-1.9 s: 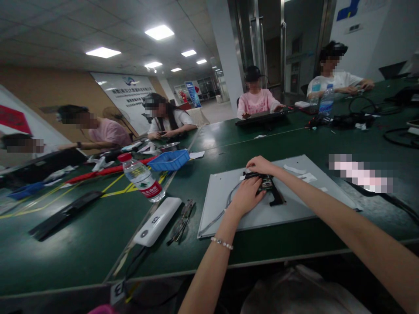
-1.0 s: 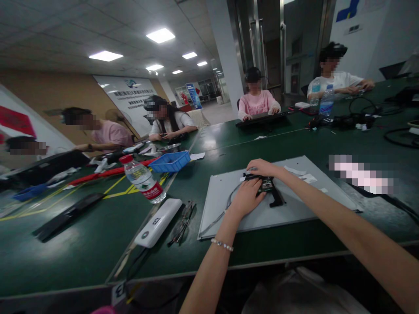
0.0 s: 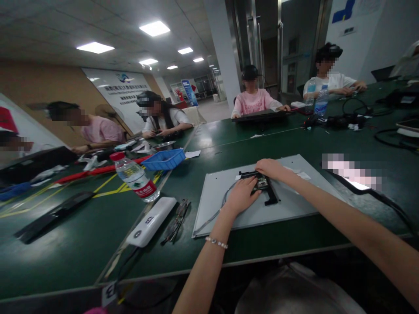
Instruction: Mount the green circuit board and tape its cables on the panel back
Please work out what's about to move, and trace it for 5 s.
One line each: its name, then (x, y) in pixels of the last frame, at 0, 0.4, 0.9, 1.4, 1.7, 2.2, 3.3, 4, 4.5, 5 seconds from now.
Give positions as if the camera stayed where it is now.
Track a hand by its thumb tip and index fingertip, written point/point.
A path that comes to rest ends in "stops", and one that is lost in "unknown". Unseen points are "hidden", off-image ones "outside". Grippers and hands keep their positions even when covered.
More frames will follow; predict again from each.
white tape strip: (286, 169) (286, 169) (286, 169) (289, 167) (281, 161) (274, 190) (282, 189) (284, 165) (289, 166) hidden
left hand: (260, 192)/(259, 181) (259, 188)/(257, 175) (246, 179)/(246, 178) (250, 182)/(245, 176) (250, 182)/(244, 174) (260, 186)/(267, 180) (268, 195)/(278, 191) (249, 177)/(253, 171) (237, 177)/(238, 172) (241, 174)/(237, 175)
right hand: (258, 170)/(258, 172) (262, 166)/(259, 167) (289, 166)/(285, 164) (296, 170)/(290, 167) (288, 164)/(283, 162) (278, 186)/(270, 184) (281, 186)/(276, 185) (291, 168)/(287, 166) (293, 167)/(290, 166) (283, 172)/(278, 172)

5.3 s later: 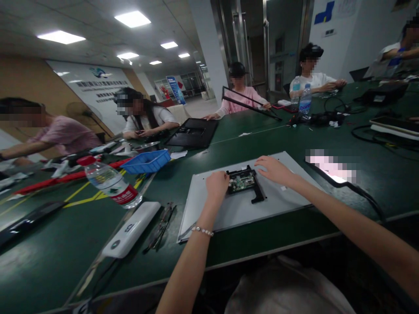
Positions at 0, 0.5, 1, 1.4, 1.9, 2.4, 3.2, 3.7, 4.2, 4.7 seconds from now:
left hand: (227, 176)/(225, 178) (224, 177)/(225, 180) (218, 178)/(218, 182) (218, 179)/(219, 176) (219, 180)/(221, 176) (219, 179)/(219, 182) (226, 176)/(225, 181) (228, 177)/(227, 181) (242, 180)/(231, 178) (242, 181)/(231, 174)
right hand: (258, 170)/(253, 167) (245, 169)/(242, 171) (260, 162)/(257, 164) (263, 164)/(258, 156) (267, 161)/(264, 154) (260, 165)/(256, 162) (261, 165)/(255, 160) (261, 165)/(256, 159) (263, 163)/(257, 159) (260, 165)/(258, 165)

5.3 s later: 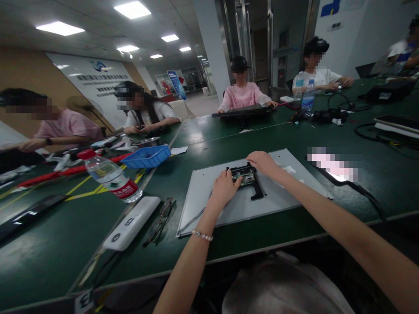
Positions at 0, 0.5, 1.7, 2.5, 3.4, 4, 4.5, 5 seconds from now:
white tape strip: hidden (275, 162) (275, 162) hidden (271, 160) (260, 162) (261, 185) (263, 187)
left hand: (240, 178)/(231, 170) (240, 178)/(231, 170) (240, 178)/(231, 170) (240, 178)/(231, 171) (240, 178)/(229, 168) (230, 163)/(227, 152) (252, 180)/(259, 176) (253, 190)/(263, 187)

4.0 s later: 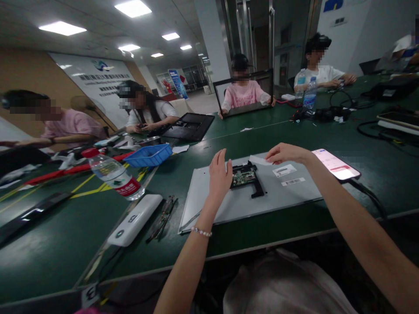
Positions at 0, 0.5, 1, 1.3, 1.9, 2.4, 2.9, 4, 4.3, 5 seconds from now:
white tape strip: (261, 160) (262, 183) (263, 185) (262, 185) (261, 183) (259, 166) (274, 158) stops
left hand: (230, 161)/(228, 150) (252, 178)/(260, 175) (253, 188)/(264, 185) (253, 188)/(264, 186) (254, 189)/(261, 184) (239, 171)/(242, 165) (227, 170)/(227, 167) (227, 173)/(227, 172) (226, 172)/(227, 174) (223, 172)/(225, 171)
right hand: (267, 162)/(265, 162) (265, 183)/(264, 184) (266, 183)/(262, 183) (265, 184)/(262, 184) (263, 178)/(261, 178) (268, 166)/(266, 166) (281, 155)/(281, 155) (246, 166)/(243, 166) (247, 160)/(245, 161) (265, 160)/(259, 153)

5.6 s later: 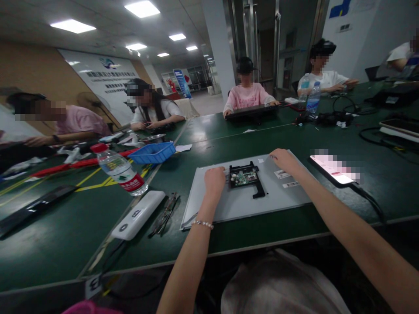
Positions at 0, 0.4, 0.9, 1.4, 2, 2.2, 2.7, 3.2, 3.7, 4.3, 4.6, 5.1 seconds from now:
left hand: (223, 172)/(225, 171) (221, 175)/(224, 172) (224, 175)/(224, 175) (217, 175)/(223, 173) (223, 172)/(223, 174) (229, 173)/(228, 175) (239, 174)/(234, 177) (244, 178)/(235, 171) stops
right hand: (275, 157)/(269, 156) (266, 161)/(263, 159) (263, 162)/(262, 163) (264, 161)/(262, 162) (264, 161)/(263, 162) (264, 161)/(263, 162) (261, 159)/(259, 160) (249, 165)/(248, 167) stops

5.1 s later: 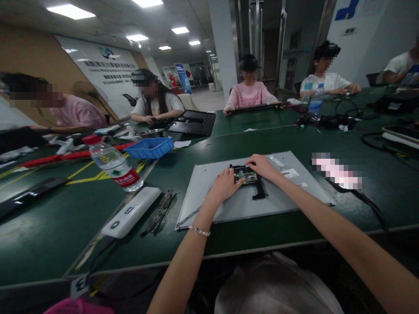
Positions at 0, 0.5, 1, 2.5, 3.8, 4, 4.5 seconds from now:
white tape strip: (277, 161) (277, 161) (277, 161) (269, 158) (266, 184) stops
left hand: (243, 179)/(234, 169) (243, 179)/(235, 169) (243, 179)/(233, 166) (241, 171)/(233, 159) (255, 189)/(267, 186) stops
right hand: (249, 164)/(245, 165) (248, 165)/(246, 166) (249, 165)/(246, 166) (274, 156)/(270, 152) (269, 183)/(261, 179) (269, 181)/(262, 179) (270, 185)/(264, 184)

